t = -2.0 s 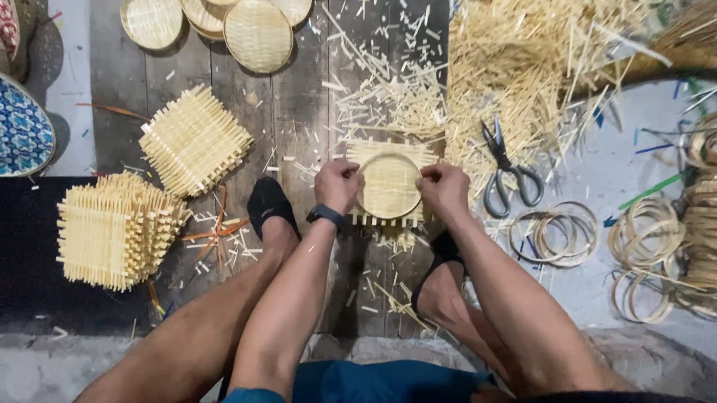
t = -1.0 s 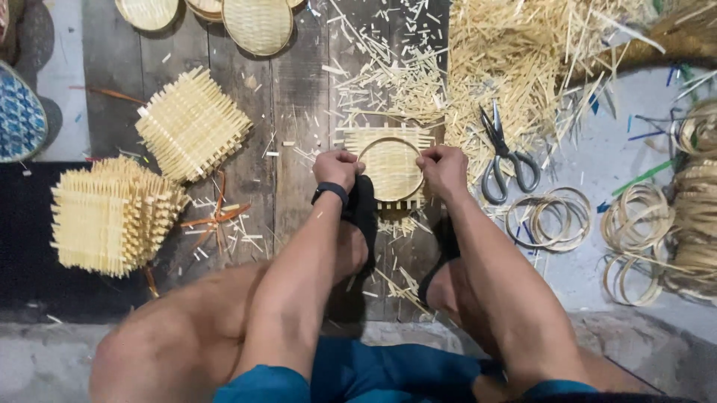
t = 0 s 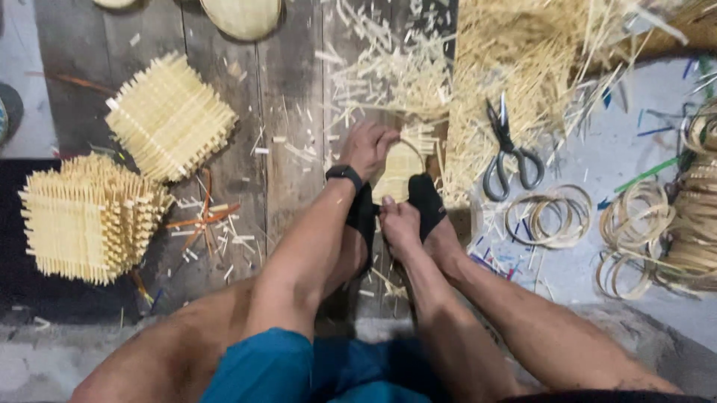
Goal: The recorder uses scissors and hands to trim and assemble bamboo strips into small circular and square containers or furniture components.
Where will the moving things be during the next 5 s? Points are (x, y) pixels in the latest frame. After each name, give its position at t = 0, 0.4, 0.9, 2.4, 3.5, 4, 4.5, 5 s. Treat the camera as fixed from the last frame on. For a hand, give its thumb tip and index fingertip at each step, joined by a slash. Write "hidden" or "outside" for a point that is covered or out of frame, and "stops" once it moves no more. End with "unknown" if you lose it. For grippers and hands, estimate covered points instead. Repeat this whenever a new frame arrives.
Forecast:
large black scissors: (506, 149) (506, 149) (506, 149) (471, 207) (462, 166) (462, 168) (472, 164) (463, 162)
square woven bamboo mat: (400, 168) (389, 164) (391, 181) hidden hidden hidden hidden hidden
thin bamboo ring: (397, 169) (390, 164) (393, 179) (418, 166) (422, 162) (422, 163) (429, 158) (421, 163)
left hand: (392, 139)/(394, 137) (385, 131)/(386, 130) (391, 136)/(380, 124) (424, 184)/(432, 140) (425, 182)/(422, 137) (408, 178)/(435, 151) (428, 186)/(418, 129) (417, 184)/(439, 141)
right hand: (384, 197)/(380, 213) (414, 152)/(421, 149) (465, 152)/(471, 145) (459, 213)/(466, 236) (471, 186)/(498, 178) (484, 179)/(494, 175) (487, 183)/(499, 174) (473, 184)/(492, 169)

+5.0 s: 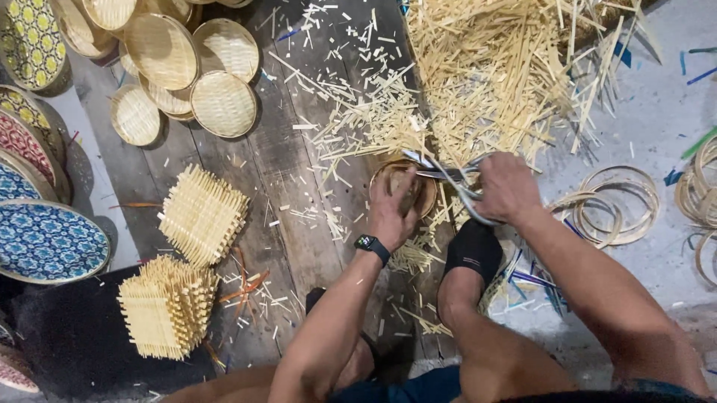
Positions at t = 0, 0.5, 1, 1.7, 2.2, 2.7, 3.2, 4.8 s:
large black scissors: (454, 175) (452, 178) (462, 173) (514, 143) stops
thin bamboo ring: (403, 190) (403, 193) (399, 192) (422, 202) (413, 217) (407, 203) (420, 206) hidden
round wooden mold with handle: (404, 191) (406, 193) (400, 193) (421, 220) (413, 216) (407, 203) (424, 213) hidden
left hand: (409, 209)/(412, 167) (400, 207)/(405, 170) (409, 218)/(417, 178) (409, 193)/(412, 181) (392, 225)/(397, 221) (397, 223)/(402, 222) (399, 194)/(402, 183) outside/(323, 401)
right hand: (472, 192)/(491, 171) (480, 183)/(493, 172) (487, 191)/(501, 184) (437, 202)/(439, 196) (442, 209)/(440, 213) (437, 217)/(435, 222) (418, 220)/(427, 212) unknown

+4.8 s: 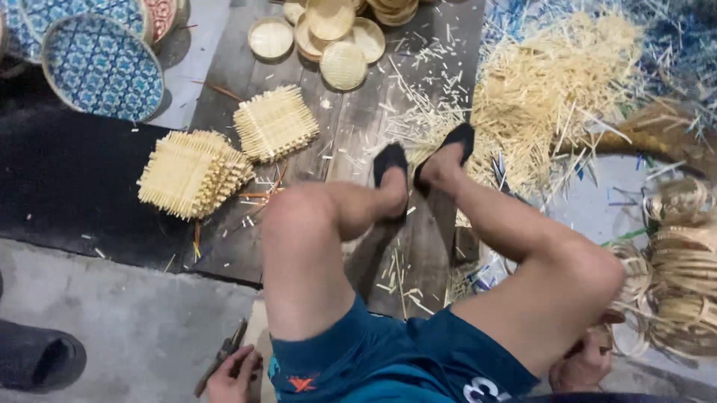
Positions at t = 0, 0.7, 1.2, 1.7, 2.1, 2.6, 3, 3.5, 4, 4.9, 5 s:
round wooden mold with handle: hidden hidden hidden hidden hidden hidden hidden (461, 205) (410, 198) hidden hidden
square woven bamboo mat: (274, 122) (274, 122) (274, 122) (274, 122) (274, 122) (274, 122) (274, 122) (274, 122) (255, 122) (396, 179) (396, 177)
left hand: (251, 358)/(249, 352) (282, 337)/(282, 338) (257, 332)/(256, 330) (261, 308)/(258, 308) (273, 319)/(269, 317) (279, 309)/(272, 309) (280, 303)/(275, 303) (272, 221)/(266, 214) (241, 141)/(228, 144) (371, 182)/(365, 179) (371, 181)/(365, 178)

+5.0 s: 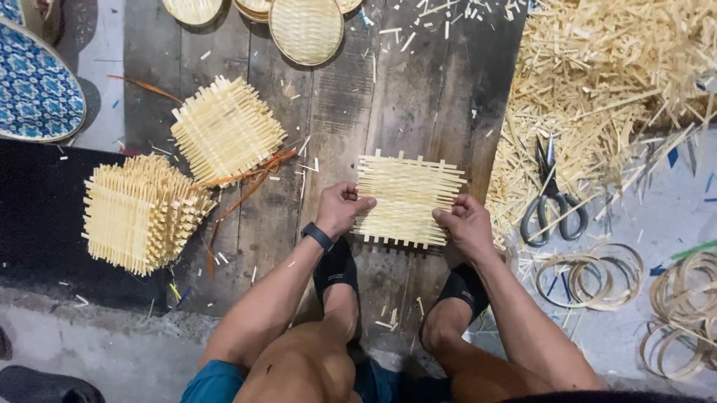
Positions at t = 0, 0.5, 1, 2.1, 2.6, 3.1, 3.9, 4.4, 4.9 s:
square woven bamboo mat: (406, 199) (417, 193) (431, 201) (418, 215) stops
thin bamboo ring: hidden hidden hidden (520, 312) (470, 249) (475, 235) (429, 234) (408, 203) (414, 209)
left hand: (373, 201)/(365, 195) (405, 223)/(423, 206) (412, 236)/(432, 213) (551, 212)/(528, 253) (450, 184)/(456, 211) (453, 189)/(444, 212) (396, 199)/(395, 198) (373, 194)/(370, 188) (381, 195)/(377, 188)
right hand: (436, 212)/(443, 203) (441, 210)/(446, 205) (541, 244)/(550, 241) (521, 274)/(534, 265) (514, 233)/(508, 220) (530, 221)/(523, 243) (472, 214)/(477, 209) (442, 208)/(443, 205) (454, 208)/(453, 208)

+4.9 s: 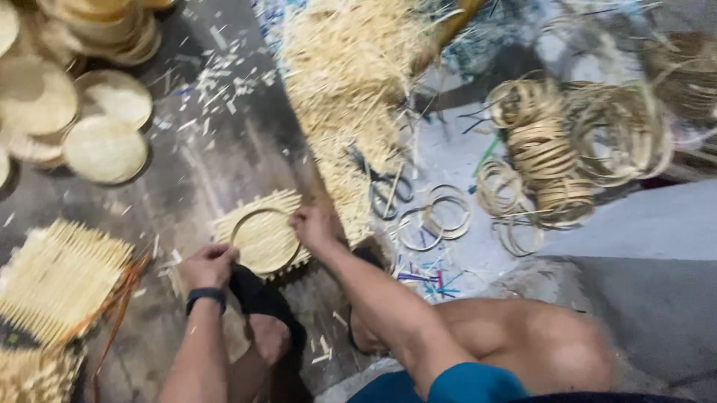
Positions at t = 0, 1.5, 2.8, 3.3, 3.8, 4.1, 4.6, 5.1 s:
large black scissors: (375, 179) (375, 179) (375, 179) (359, 178) (375, 220) (369, 161) (324, 195) (333, 190)
round wooden mold with handle: hidden hidden (273, 219) (266, 196) (262, 204) (265, 209) (278, 203) (285, 205)
thin bamboo ring: (266, 241) (262, 236) (275, 219) (265, 194) (261, 204) (265, 209) (277, 203) (283, 206)
pile of bamboo offcuts: (347, 84) (347, 84) (347, 84) (347, 84) (347, 84) (331, 64) (315, 43) (315, 43)
left hand: (232, 249)/(226, 246) (240, 212)/(244, 208) (277, 252)/(273, 240) (282, 215)/(266, 183) (282, 224)/(244, 195) (288, 218)/(241, 204) (293, 216)/(257, 194) (296, 230)/(278, 187)
right hand: (292, 219)/(292, 219) (271, 223)/(281, 221) (393, 195)/(398, 190) (368, 201)/(376, 186) (385, 214)/(387, 209) (361, 169)/(377, 172) (338, 207)/(349, 190) (347, 200)/(356, 185)

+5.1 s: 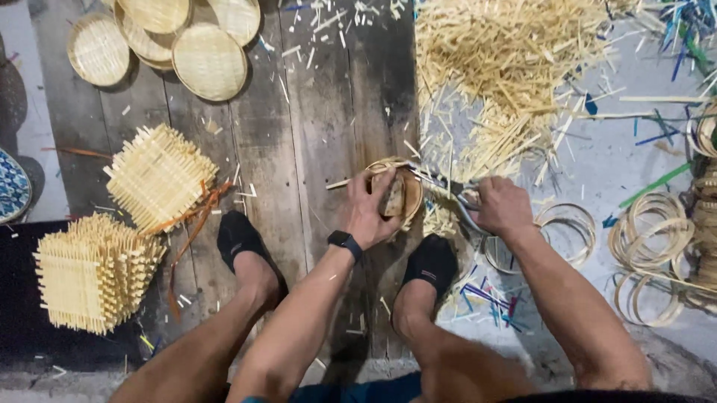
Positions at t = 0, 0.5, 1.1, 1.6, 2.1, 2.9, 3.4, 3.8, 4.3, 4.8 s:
large black scissors: (454, 189) (450, 194) (444, 194) (435, 189) (431, 198) (429, 193) (440, 197) (432, 197) (435, 200) (441, 206)
round wooden mold with handle: (393, 194) (388, 196) (392, 203) (384, 204) (385, 205) (386, 206) (384, 205) (386, 208) stops
thin bamboo ring: (391, 194) (387, 196) (390, 203) (383, 204) (384, 205) (385, 206) (383, 205) (385, 208) stops
left hand: (395, 223)/(393, 172) (402, 212)/(372, 174) (392, 219)/(392, 178) (389, 223)/(400, 187) (394, 230)/(402, 194) (386, 240)/(394, 186) (383, 232)/(385, 185) (381, 236)/(400, 194) (378, 236)/(400, 198) (389, 236)/(399, 196)
right hand: (464, 207)/(483, 193) (464, 215)/(478, 195) (451, 210)/(472, 192) (441, 209)/(467, 188) (450, 210)/(466, 204) (443, 211)/(460, 197) (451, 215)/(468, 208) (453, 212)/(465, 197) (457, 210)/(469, 203) (450, 223)/(469, 221)

